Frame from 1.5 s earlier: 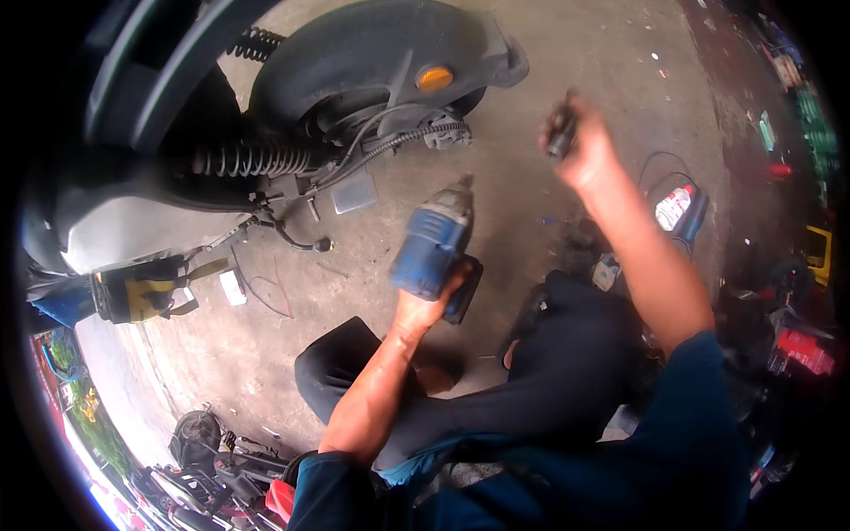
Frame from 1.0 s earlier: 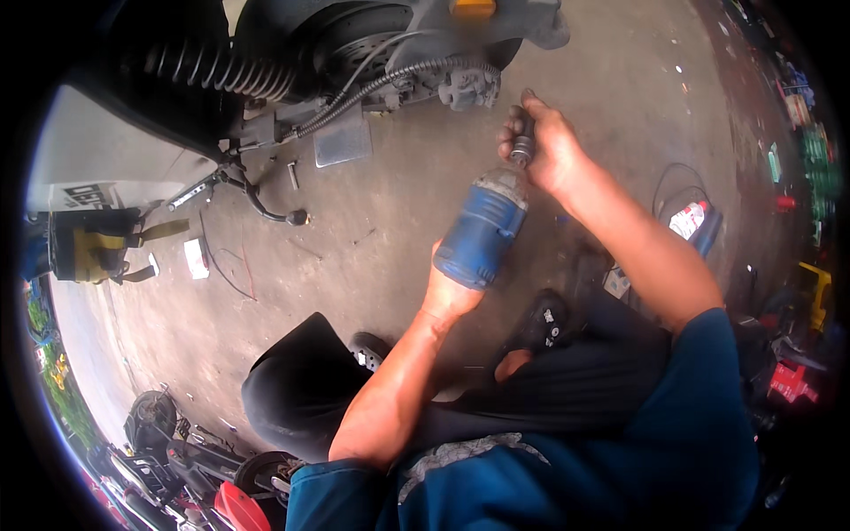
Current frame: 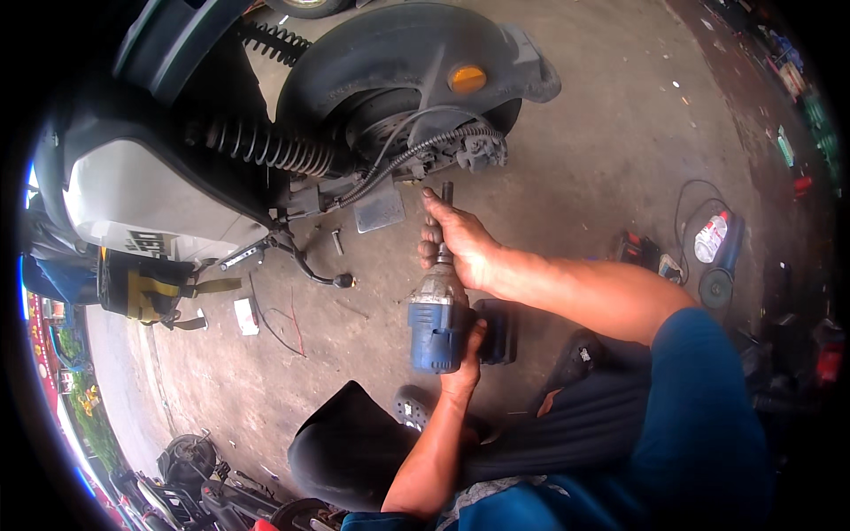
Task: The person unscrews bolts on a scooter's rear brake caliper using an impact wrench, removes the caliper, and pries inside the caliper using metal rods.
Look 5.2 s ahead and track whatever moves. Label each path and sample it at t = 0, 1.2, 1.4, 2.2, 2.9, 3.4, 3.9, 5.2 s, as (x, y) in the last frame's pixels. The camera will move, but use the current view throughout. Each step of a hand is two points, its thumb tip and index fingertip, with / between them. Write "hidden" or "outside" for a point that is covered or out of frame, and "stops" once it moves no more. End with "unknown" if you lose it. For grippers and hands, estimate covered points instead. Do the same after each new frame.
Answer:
blue cordless impact wrench: (440, 323) (474, 275) (472, 269) (475, 255) (475, 258) (471, 263) (470, 270) (471, 263)
long metal socket bit: (445, 223) (456, 196) (456, 191) (463, 183) (460, 188) stops
left hand: (480, 324)/(462, 302) (493, 289)/(481, 271) (485, 276)/(471, 263) (471, 272)/(450, 241) (470, 262)/(454, 250) (475, 270)/(460, 255) (470, 283)/(451, 257) (450, 271)/(448, 259)
right hand: (427, 190)/(429, 220) (440, 167)/(447, 186) (439, 166)/(444, 183) (453, 160)/(439, 174) (453, 159)/(440, 175) (453, 154)/(439, 169) (456, 179)/(445, 185) (459, 173)/(450, 179)

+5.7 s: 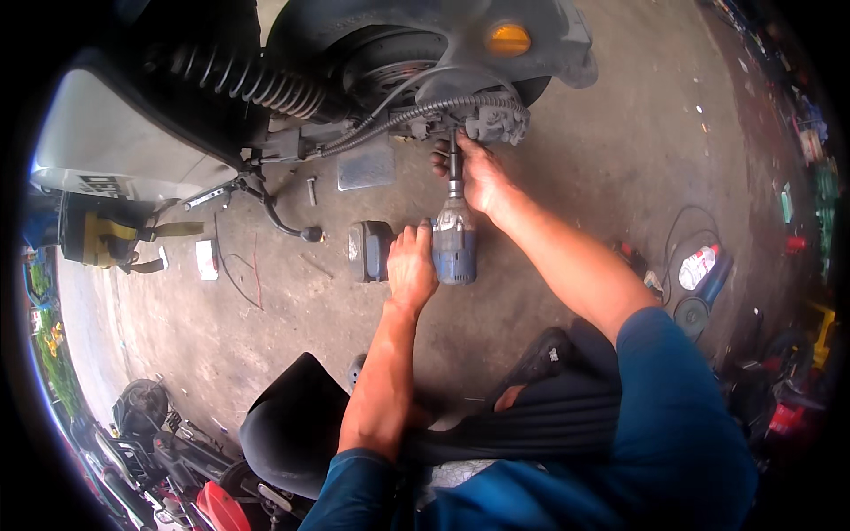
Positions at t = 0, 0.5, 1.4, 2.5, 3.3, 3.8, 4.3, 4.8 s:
blue cordless impact wrench: (452, 246) (451, 285) (445, 300) stops
long metal socket bit: (456, 165) (458, 221) (464, 236) stops
curved brass-coloured metal piece: hidden hidden (411, 131) (383, 232) (388, 236) stops
left hand: (427, 248)/(428, 224) (426, 288)/(429, 260) (388, 201)/(387, 172) (364, 200)/(368, 192) (400, 235)/(400, 223) (354, 145)/(328, 157) (356, 152)/(342, 151) (353, 159)/(335, 160)
right hand: (461, 132)/(445, 138) (443, 176)/(442, 170) (418, 169)/(442, 145) (412, 239)/(417, 229) (538, 152)/(525, 169) (510, 92)/(487, 103) (505, 105)/(487, 110) (502, 107)/(481, 113)

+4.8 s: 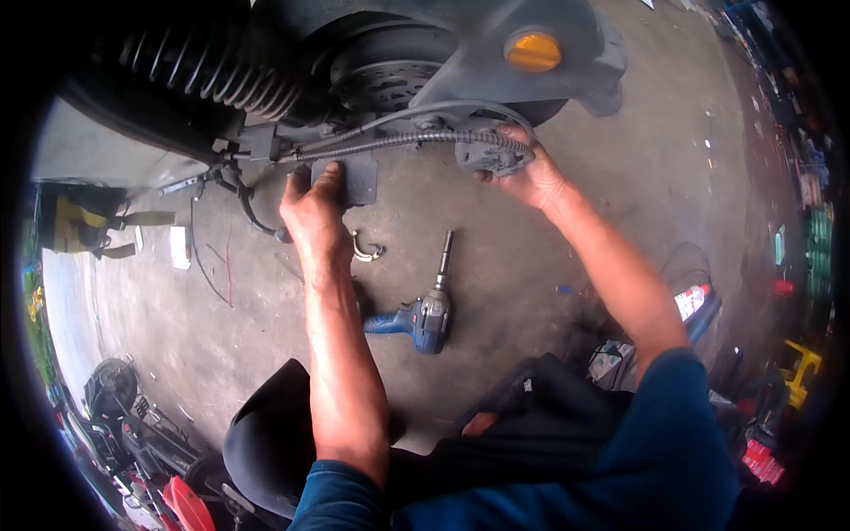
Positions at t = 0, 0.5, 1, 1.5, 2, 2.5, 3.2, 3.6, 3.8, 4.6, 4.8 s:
grey brake caliper: (491, 154) (492, 155) (503, 139) (507, 154) (496, 160) (492, 162) (478, 157) (493, 154) (496, 149) (506, 148) (494, 157)
left hand: (330, 167)/(312, 164) (326, 168)/(319, 158) (329, 163)/(318, 157) (333, 160)/(328, 151) (331, 163)/(327, 151) (318, 178)/(313, 164) (396, 157)/(369, 103) (368, 155)/(349, 101) (378, 142)/(339, 99) (388, 152)/(359, 103) (374, 156)/(347, 112)
right hand: (506, 124)/(481, 126) (504, 123)/(481, 131) (511, 113)/(489, 121) (514, 126)/(494, 126) (517, 126)/(488, 129) (511, 134)/(484, 132) (510, 121)/(458, 129) (512, 120)/(482, 128) (519, 113)/(489, 120) (525, 125)/(482, 133) (521, 127)/(472, 138)

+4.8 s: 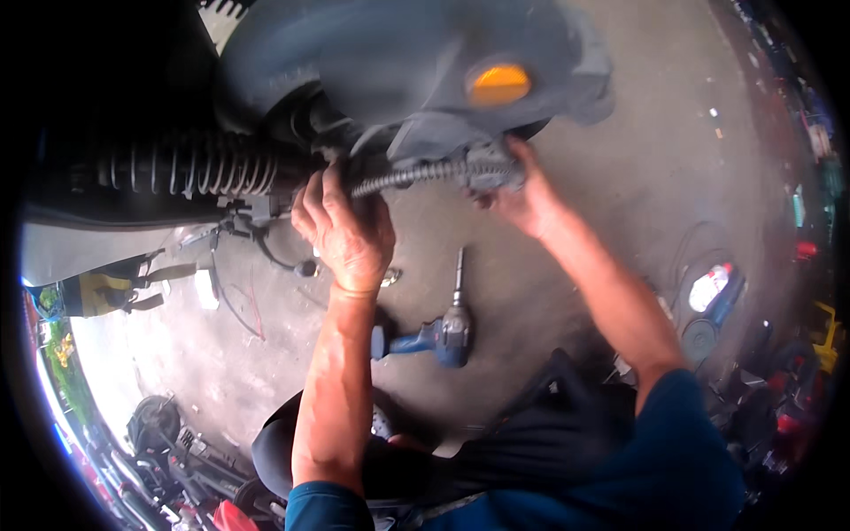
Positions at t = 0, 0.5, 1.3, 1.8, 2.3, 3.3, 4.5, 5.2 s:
right hand: (514, 135)/(468, 153) (505, 135)/(461, 153) (492, 259)/(487, 266) (673, 491)/(661, 483) unknown

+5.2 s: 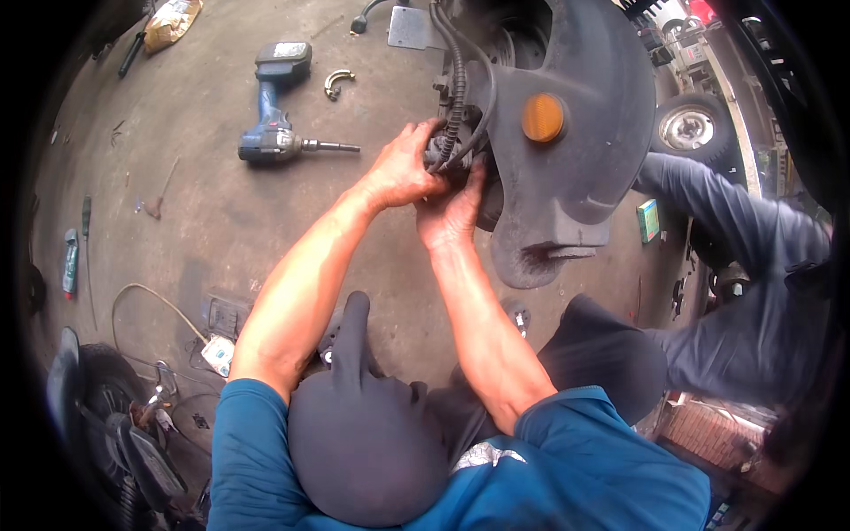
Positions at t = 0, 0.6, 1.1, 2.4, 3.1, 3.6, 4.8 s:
grey brake caliper: (446, 150) (453, 147) (459, 146) (442, 166) (437, 161) (442, 166) (434, 169)
left hand: (445, 182)/(443, 122) (447, 179)/(446, 124) (458, 175)/(447, 133) (459, 182)/(445, 137) (437, 185)/(430, 129) (455, 136)/(443, 149) (449, 145)/(439, 155)
right hand: (487, 162)/(452, 141) (488, 163)/(451, 136) (495, 159)/(459, 132) (478, 162)/(448, 145) (460, 156)/(444, 147) (466, 164)/(451, 153) (458, 160)/(444, 156)

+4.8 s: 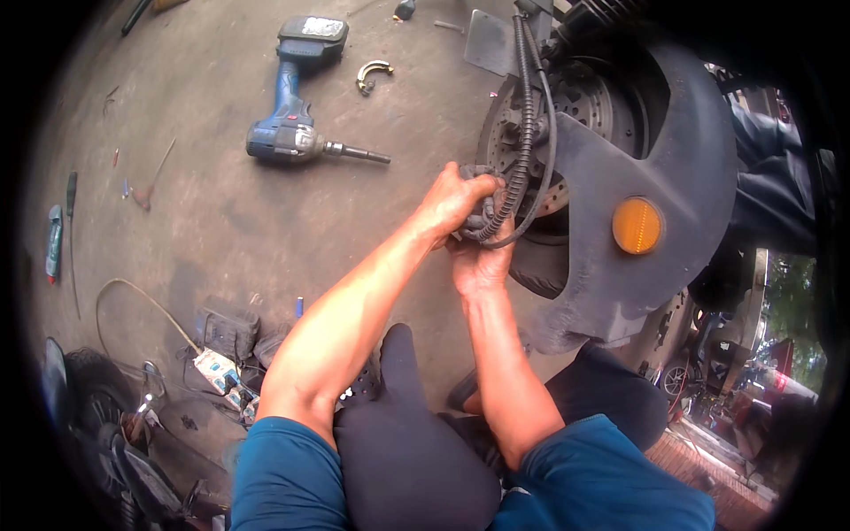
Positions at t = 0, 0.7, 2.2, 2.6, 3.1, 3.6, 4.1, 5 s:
grey brake caliper: (483, 212) (472, 187) (498, 215) (501, 213) (484, 208) (489, 201) (492, 198) (495, 205)
left hand: (497, 179)/(478, 182) (488, 173)/(475, 149) (494, 177)/(503, 192) (489, 182)/(491, 198) (494, 233)/(488, 171) (497, 224)/(493, 176) (499, 224)/(494, 165) (509, 230)/(501, 165)
right hand: (506, 200)/(485, 185) (485, 192)/(470, 169) (538, 226)/(503, 191) (543, 230)/(503, 194) (526, 222)/(490, 185) (529, 218)/(492, 178) (530, 212)/(499, 175) (537, 212)/(508, 174)

